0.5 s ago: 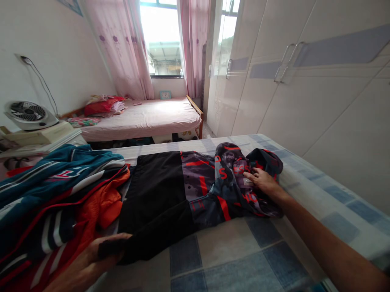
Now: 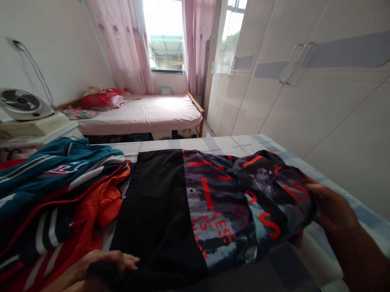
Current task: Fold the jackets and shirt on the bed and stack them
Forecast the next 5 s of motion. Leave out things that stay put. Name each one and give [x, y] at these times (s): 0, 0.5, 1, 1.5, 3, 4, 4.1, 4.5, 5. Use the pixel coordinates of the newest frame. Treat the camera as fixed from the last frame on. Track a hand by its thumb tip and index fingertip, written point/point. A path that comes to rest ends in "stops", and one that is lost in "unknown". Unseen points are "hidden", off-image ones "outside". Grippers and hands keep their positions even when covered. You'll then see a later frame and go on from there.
black jacket with red print: [201, 213] [190, 191] [195, 195] [195, 197] [194, 187] [198, 196] [201, 196] [197, 199] [194, 201]
right hand: [303, 182]/[287, 168] [265, 162]/[259, 161] [283, 188]/[277, 187] [282, 193]/[279, 188] [261, 187]/[256, 191] [258, 191]/[256, 185] [262, 193]/[258, 189] [257, 196]/[254, 195] [259, 203]/[250, 201]

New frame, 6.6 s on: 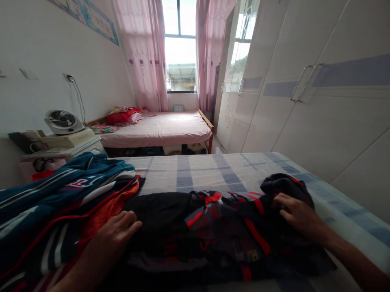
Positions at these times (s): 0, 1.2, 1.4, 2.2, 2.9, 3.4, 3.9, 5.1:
black jacket with red print: [201, 231] [198, 229] [198, 228] [201, 237] [210, 246] [210, 224] [206, 223] [207, 221]
left hand: [127, 228]/[142, 224] [128, 238]/[138, 232] [125, 232]/[139, 223] [121, 217]/[138, 204] [216, 219]/[236, 216] [195, 198]/[193, 194] [160, 193]/[158, 197] [178, 226]/[182, 207]
right hand: [280, 206]/[273, 206] [223, 172]/[225, 171] [217, 169]/[217, 170] [265, 203]/[266, 194] [261, 253]/[243, 251] [256, 182]/[251, 180] [249, 174]/[248, 181] [270, 168]/[269, 166]

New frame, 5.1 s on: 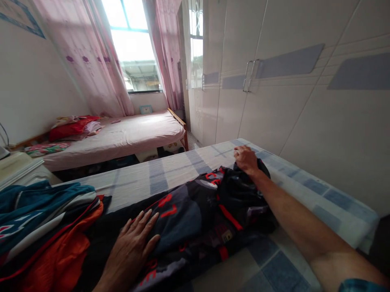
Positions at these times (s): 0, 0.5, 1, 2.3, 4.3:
left hand: [155, 235]/[158, 215] [156, 237]/[158, 215] [156, 236]/[158, 214] [213, 249]/[210, 214] [141, 203]/[137, 195]
right hand: [233, 154]/[233, 153] [272, 153]/[268, 156] unknown

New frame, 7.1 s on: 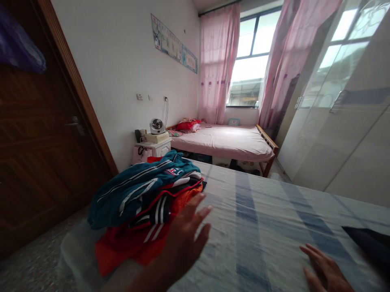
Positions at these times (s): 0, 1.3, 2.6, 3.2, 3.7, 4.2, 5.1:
teal varsity jacket with grey sleeves: [146, 182] [230, 266] [328, 238] [262, 231] [270, 259] outside [265, 283]
left hand: [205, 224]/[210, 208] outside [210, 152]/[198, 141] [202, 223]/[212, 211] unknown
right hand: [305, 264]/[300, 248] [287, 248]/[275, 231] unknown

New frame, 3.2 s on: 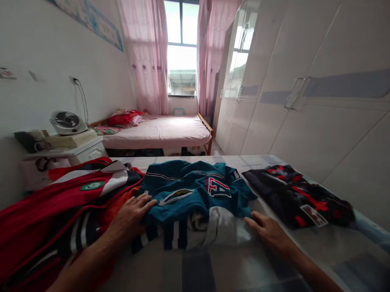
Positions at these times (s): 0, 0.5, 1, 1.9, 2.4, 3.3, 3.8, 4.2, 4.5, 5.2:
teal varsity jacket with grey sleeves: [195, 199] [201, 216] [209, 237] [200, 235] [209, 182] [208, 204] [208, 214] [209, 214] [209, 211] [211, 210]

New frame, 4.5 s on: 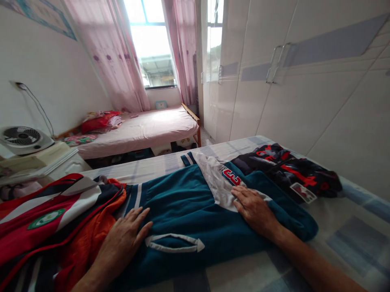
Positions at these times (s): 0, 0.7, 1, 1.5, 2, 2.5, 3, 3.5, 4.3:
teal varsity jacket with grey sleeves: [198, 213] [201, 209] [202, 210] [202, 219] [200, 220] [198, 220] [196, 220] [192, 218] [185, 215]
left hand: [150, 222]/[151, 208] [203, 152]/[199, 150] [206, 143]/[201, 136] [158, 214]/[165, 202] unknown
right hand: [236, 201]/[230, 192] [237, 200]/[229, 192] [238, 201]/[229, 192] [237, 200]/[232, 198] [247, 195]/[239, 185] [250, 212]/[244, 212] [242, 226]/[231, 211] [222, 163]/[218, 159] [227, 154]/[225, 153]

